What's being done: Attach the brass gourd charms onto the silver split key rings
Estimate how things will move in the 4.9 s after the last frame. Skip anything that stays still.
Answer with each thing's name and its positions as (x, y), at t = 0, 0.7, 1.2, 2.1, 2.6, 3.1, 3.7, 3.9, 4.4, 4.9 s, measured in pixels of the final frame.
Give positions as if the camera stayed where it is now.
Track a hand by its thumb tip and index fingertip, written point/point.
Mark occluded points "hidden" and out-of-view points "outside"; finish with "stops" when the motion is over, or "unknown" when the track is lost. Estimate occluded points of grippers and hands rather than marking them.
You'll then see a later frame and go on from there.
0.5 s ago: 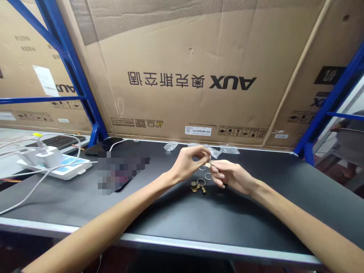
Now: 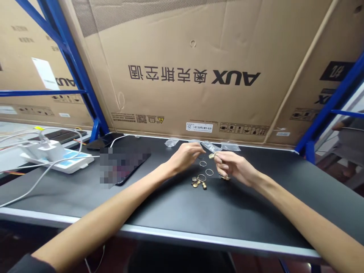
silver split key ring: (201, 177) (202, 176) (202, 174) (212, 152) (209, 151) (210, 152) (211, 154) (211, 154) (209, 153) (209, 157)
bunch of brass gourd charms: (198, 183) (199, 183) (200, 181) hidden hidden hidden hidden hidden (216, 163) (216, 168)
brass gourd charm: (212, 156) (230, 168) hidden hidden hidden hidden hidden hidden hidden hidden
left hand: (202, 152)/(207, 155) (200, 172)/(200, 175) (201, 173)/(199, 173) (214, 152)/(213, 153) (212, 149)/(209, 148) (213, 150)/(213, 157) (213, 154)/(211, 159) (211, 158)/(209, 160) (205, 156)/(206, 159) (210, 154)/(210, 158)
right hand: (215, 154)/(220, 163) (235, 169)/(240, 174) (215, 158)/(215, 163) (209, 158)/(207, 165) (207, 158)/(201, 153) (210, 156)/(206, 159) (212, 156)/(208, 157) (211, 158)/(207, 160) (212, 158)/(217, 167) (209, 162)/(210, 170)

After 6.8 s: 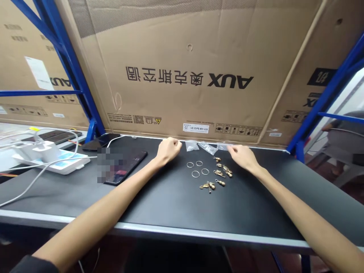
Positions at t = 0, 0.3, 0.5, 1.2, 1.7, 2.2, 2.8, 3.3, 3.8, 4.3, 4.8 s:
silver split key ring: (190, 165) (190, 165) (190, 165) (190, 165) (190, 165) (190, 165) (190, 165) (190, 164) (201, 155) stops
brass gourd charm: (217, 159) (217, 159) (217, 159) (217, 159) (217, 159) (217, 159) (216, 158) (216, 158) (205, 156) stops
left hand: (179, 144)/(176, 151) (182, 152)/(179, 158) (183, 155)/(179, 161) (184, 155)/(179, 161) (184, 155)/(179, 161) (184, 155)/(179, 161) (193, 165)/(194, 163) (186, 165)/(184, 167) (203, 157)/(200, 157) (206, 155)/(205, 160) (207, 156)/(205, 161)
right hand: (228, 146)/(230, 158) (225, 155)/(227, 162) (225, 155)/(227, 163) (224, 155)/(227, 162) (225, 155)/(228, 163) (225, 155)/(228, 163) (214, 157)/(214, 159) (215, 155)/(215, 158) (206, 156)/(204, 159) stops

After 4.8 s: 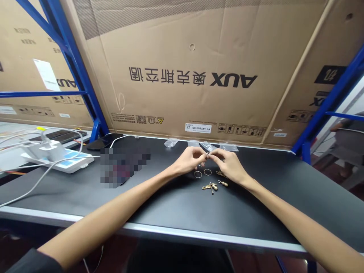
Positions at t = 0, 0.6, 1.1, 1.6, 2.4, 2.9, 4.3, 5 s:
silver split key ring: (206, 155) (207, 156) (205, 154) (201, 149) (204, 151) (208, 156) (204, 152) (205, 153)
brass gourd charm: (221, 165) (221, 165) (221, 165) (221, 165) (215, 160) (211, 158) (205, 158) (205, 160)
left hand: (209, 156)/(207, 161) (206, 161)/(205, 163) (206, 152)/(204, 157) (202, 151)/(202, 154) (205, 155)/(202, 157) (206, 162)/(206, 163) (206, 151)/(207, 155) (206, 154)/(207, 157)
right hand: (210, 156)/(207, 158) (211, 153)/(210, 157) (209, 159)/(204, 159) (225, 157)/(223, 161) (219, 155)/(218, 158) (212, 154)/(212, 157) (225, 160)/(226, 164) (222, 164)/(221, 167)

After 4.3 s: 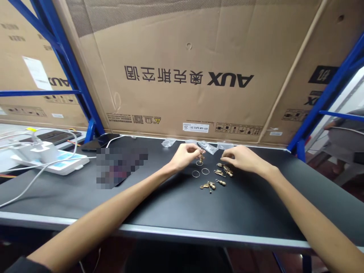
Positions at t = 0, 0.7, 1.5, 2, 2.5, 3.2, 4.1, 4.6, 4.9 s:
silver split key ring: (199, 163) (199, 163) (199, 163) (199, 163) (199, 163) (199, 163) (201, 160) (206, 155) (209, 157)
brass gourd charm: (202, 159) (201, 160) (203, 160) (205, 159) (207, 161) (203, 161) (209, 161) (213, 160) (213, 160)
brass gourd charm: (203, 158) (203, 160) (205, 159) (206, 159) (209, 162) (204, 162) hidden hidden hidden
left hand: (204, 151)/(204, 154) (204, 154)/(204, 156) (205, 162)/(205, 164) (207, 154)/(210, 153) (204, 152)/(204, 156) (202, 151)/(203, 159) (198, 161)/(197, 163) (205, 158)/(206, 159) (212, 160)/(211, 165)
right hand: (223, 159)/(224, 163) (219, 163)/(219, 166) (211, 155)/(209, 158) (212, 154)/(210, 155) (211, 155)/(209, 157) (213, 153)/(210, 154) (207, 160)/(206, 162) (211, 156)/(207, 158) (213, 156)/(209, 158)

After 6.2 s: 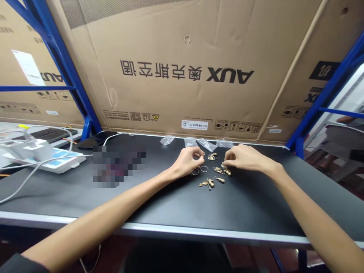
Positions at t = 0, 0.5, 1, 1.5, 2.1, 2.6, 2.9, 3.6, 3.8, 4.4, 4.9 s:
silver split key ring: (202, 153) (203, 154) (207, 154) (208, 153) (210, 153) (211, 155) (204, 149) (205, 151) (205, 151) (205, 152) (208, 153)
brass gourd charm: (224, 166) (222, 164) (211, 155) (211, 157) (212, 159) (214, 161) hidden hidden hidden hidden hidden
brass gourd charm: hidden hidden (221, 165) (221, 165) (221, 165) (221, 165) (221, 165) (221, 165) (221, 163) (221, 160) (211, 156)
left hand: (203, 160)/(204, 160) (203, 161)/(204, 161) (207, 161)/(209, 161) (208, 157)/(209, 159) (209, 158)/(211, 160) (209, 160)/(211, 163) (204, 154)/(204, 156) (204, 155)/(204, 157) (204, 155)/(204, 157) (204, 156)/(205, 159) (207, 159)/(210, 161)
right hand: (225, 163)/(228, 166) (223, 162)/(225, 166) (213, 154)/(211, 158) (212, 155)/(211, 161) (212, 156)/(212, 161) (213, 161)/(213, 166) (221, 157)/(224, 161) (224, 163)/(223, 164) (224, 163)/(224, 165) (222, 157)/(222, 160) (212, 153)/(211, 157)

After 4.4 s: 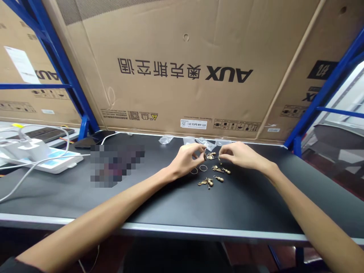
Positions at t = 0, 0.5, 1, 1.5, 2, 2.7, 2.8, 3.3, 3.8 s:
brass gourd charm: (227, 171) (227, 171) (227, 171) (227, 171) (220, 159) (211, 156) stops
brass gourd charm: (220, 159) (210, 156) (208, 152) hidden hidden hidden hidden hidden hidden
right hand: (221, 156)/(221, 159) (211, 152)/(210, 156) (212, 151)/(211, 152) (226, 169)/(229, 172) (225, 163)/(225, 165) (210, 156)/(210, 159) stops

